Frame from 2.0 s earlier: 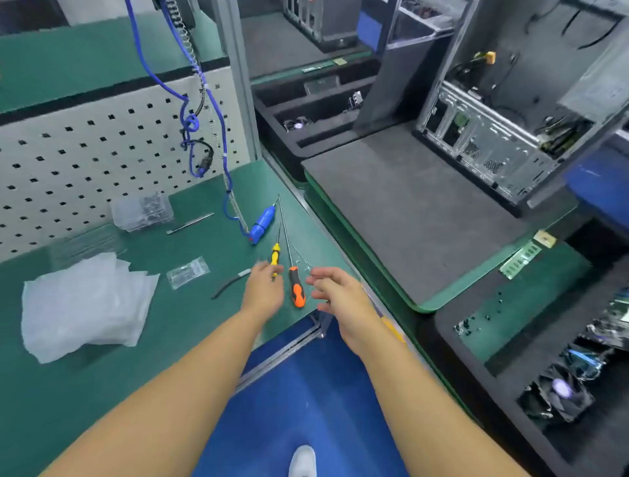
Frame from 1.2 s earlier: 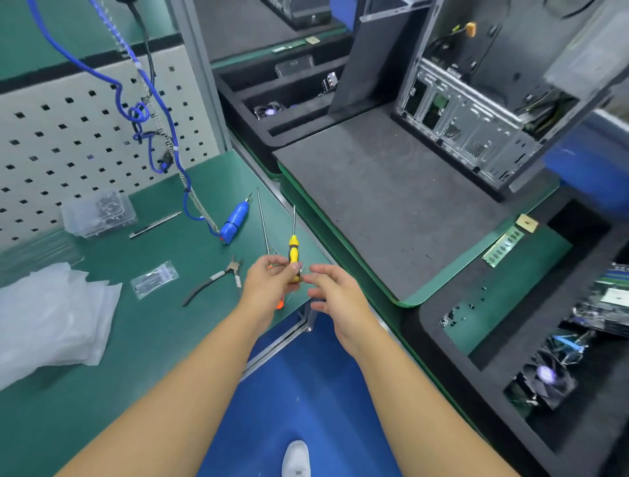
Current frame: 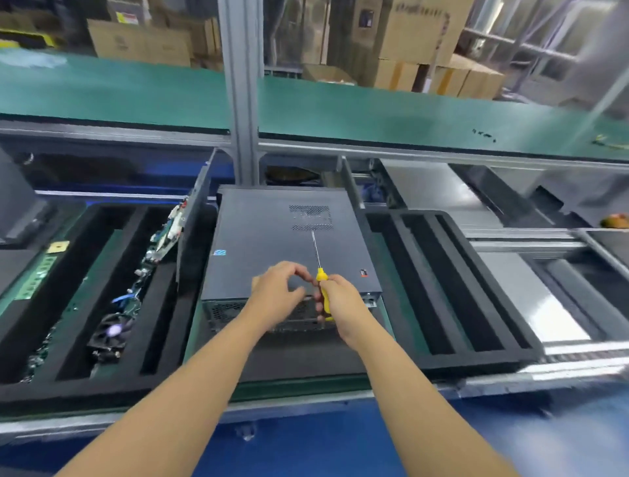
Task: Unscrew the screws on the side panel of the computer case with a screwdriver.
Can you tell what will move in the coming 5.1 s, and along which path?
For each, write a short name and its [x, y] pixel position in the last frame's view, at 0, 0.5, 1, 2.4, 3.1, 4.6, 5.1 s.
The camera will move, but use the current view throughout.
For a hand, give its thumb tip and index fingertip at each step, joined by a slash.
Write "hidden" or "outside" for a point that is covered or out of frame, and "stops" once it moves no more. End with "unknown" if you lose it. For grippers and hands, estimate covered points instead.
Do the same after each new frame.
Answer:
yellow and black screwdriver: [321, 276] [376, 323] [383, 335] [382, 319] [388, 335] [331, 336] [257, 343]
left hand: [300, 288]/[309, 280] [350, 302]/[360, 281] [367, 297]/[373, 289] [359, 296]/[372, 279] [358, 295]/[373, 278] [308, 298]/[325, 281] [247, 302]/[265, 283]
right hand: [320, 283]/[312, 286] [377, 322]/[365, 323] [390, 331]/[373, 329] [382, 318]/[381, 334] [394, 340]/[383, 352] [326, 342]/[330, 346] [249, 350]/[249, 354]

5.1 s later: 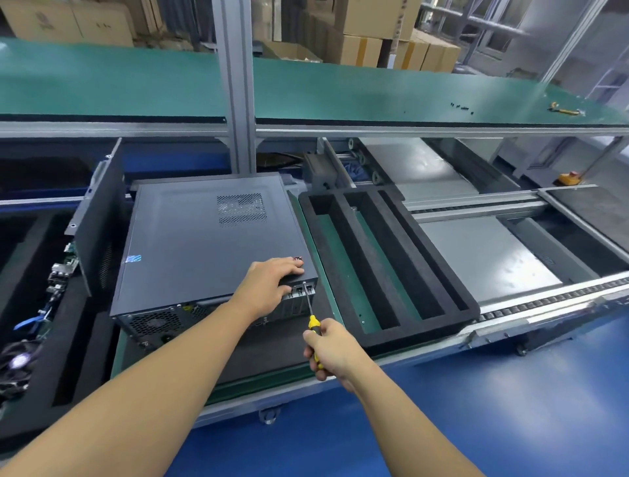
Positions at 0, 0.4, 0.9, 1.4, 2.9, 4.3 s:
yellow and black screwdriver: [314, 325] [264, 335] [265, 350] [273, 347] [276, 329] [275, 334]
left hand: [289, 289]/[304, 269] [208, 303]/[219, 295] [210, 332]/[222, 327] [260, 313]/[266, 324] [277, 309]/[274, 312] [272, 313]/[269, 304]
right hand: [308, 332]/[309, 336] [256, 344]/[256, 348] [259, 364]/[255, 366] [276, 350]/[267, 364] [268, 332]/[269, 350] [276, 339]/[266, 350]

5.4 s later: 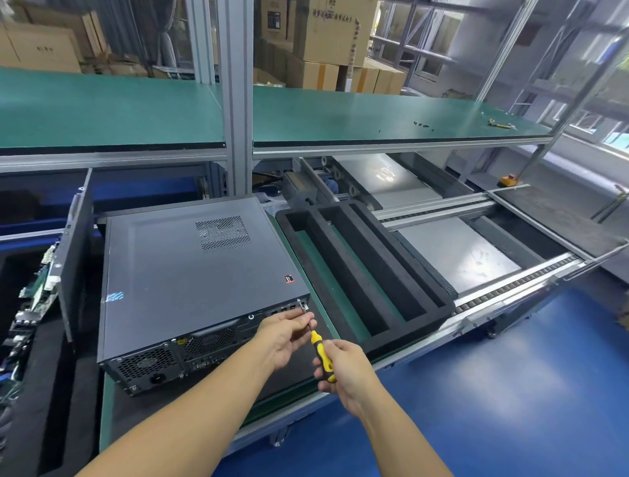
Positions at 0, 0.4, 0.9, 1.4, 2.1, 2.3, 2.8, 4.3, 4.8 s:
yellow and black screwdriver: [316, 340] [319, 338] [340, 333] [296, 339] [209, 392] [193, 392] [185, 392] stops
left hand: [309, 320]/[305, 312] [302, 299]/[308, 304] [288, 320]/[296, 313] [253, 327]/[271, 327] [196, 359]/[196, 357] [188, 358]/[184, 353] [183, 358]/[181, 349] [187, 358]/[194, 356] [184, 359]/[191, 359]
right hand: [324, 342]/[312, 348] [317, 346]/[319, 339] [336, 342]/[323, 338] [299, 348]/[286, 350] [204, 397]/[190, 400] [186, 396]/[173, 399] [178, 394]/[163, 399] [185, 400]/[171, 419] [185, 402]/[162, 428]

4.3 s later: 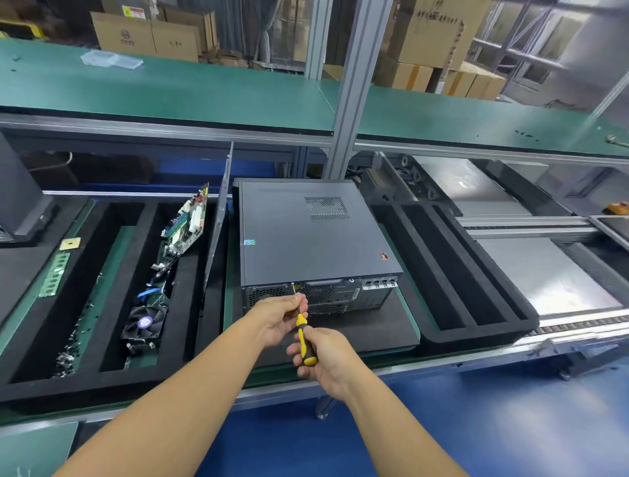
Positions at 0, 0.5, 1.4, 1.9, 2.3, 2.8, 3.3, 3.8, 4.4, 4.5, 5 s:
yellow and black screwdriver: [301, 324] [302, 324] [301, 322] [301, 323] [298, 325] [298, 325] [301, 322] [317, 321] [369, 314] [384, 315] [454, 303]
left hand: [302, 299]/[307, 300] [300, 300]/[304, 302] [306, 298]/[303, 301] [303, 297]/[303, 299] [297, 301]/[303, 300] [294, 300]/[300, 297] [294, 283]/[300, 289] [286, 290]/[291, 290] [318, 310]/[329, 303] [334, 312]/[344, 308] [404, 293]/[414, 303]
right hand: [304, 328]/[293, 340] [304, 330]/[287, 344] [293, 325]/[294, 331] [296, 327]/[289, 335] [303, 331]/[284, 338] [300, 325]/[285, 335] [295, 327]/[296, 329] [317, 330]/[316, 332] [365, 317]/[355, 317] [381, 319]/[371, 319] [455, 304]/[445, 308]

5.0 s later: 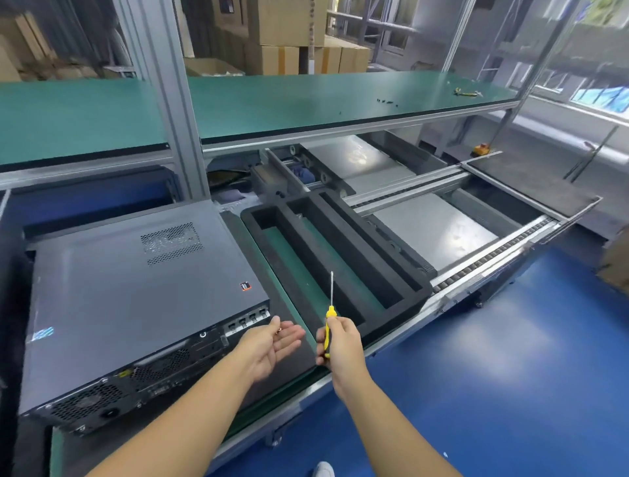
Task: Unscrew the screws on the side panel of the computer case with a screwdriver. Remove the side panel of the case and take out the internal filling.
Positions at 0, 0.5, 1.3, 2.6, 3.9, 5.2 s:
yellow and black screwdriver: [331, 314] [367, 279] [306, 269] [275, 332] stops
dark gray case side panel: [138, 292] [138, 292] [138, 292] [143, 279] [153, 276] [159, 280]
left hand: [279, 318]/[293, 326] [316, 295]/[326, 304] [302, 307]/[311, 315] [151, 368]/[145, 337] [113, 375]/[118, 325] [51, 407]/[72, 341]
right hand: [328, 318]/[321, 324] [366, 283]/[362, 288] [307, 276]/[301, 277] [251, 299]/[249, 282] [165, 349]/[174, 346] [156, 386]/[119, 339]

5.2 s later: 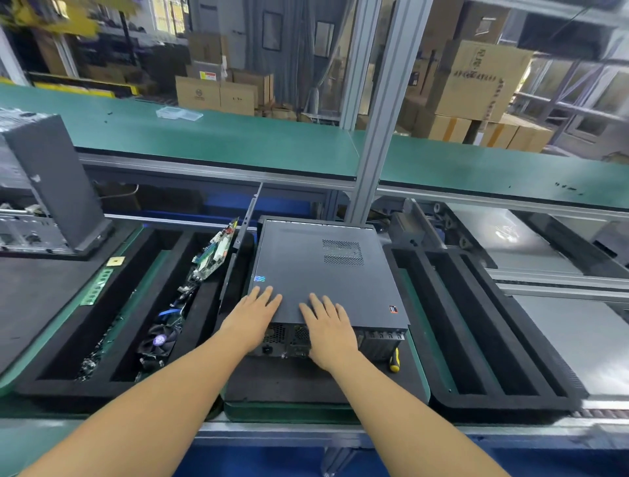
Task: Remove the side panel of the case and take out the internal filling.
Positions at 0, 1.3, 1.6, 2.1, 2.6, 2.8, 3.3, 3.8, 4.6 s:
dark gray case side panel: [326, 272] [430, 218] [521, 254] [569, 220] [562, 244] [553, 249] [538, 251] [539, 249] [535, 241]
left hand: [254, 322]/[279, 287] [329, 258]/[316, 242] [434, 251]/[429, 232] [517, 269]/[524, 250] [501, 289]/[505, 279] [493, 286]/[496, 278] [474, 290]/[477, 285] [462, 279]/[466, 274] [352, 262]/[364, 258]
right hand: [313, 343]/[305, 298] [436, 232]/[422, 212] [503, 236]/[489, 220] [585, 227]/[583, 223] [580, 249]/[573, 245] [568, 255]/[557, 249] [554, 252]/[547, 243] [539, 249]/[549, 237] [394, 249]/[386, 249]

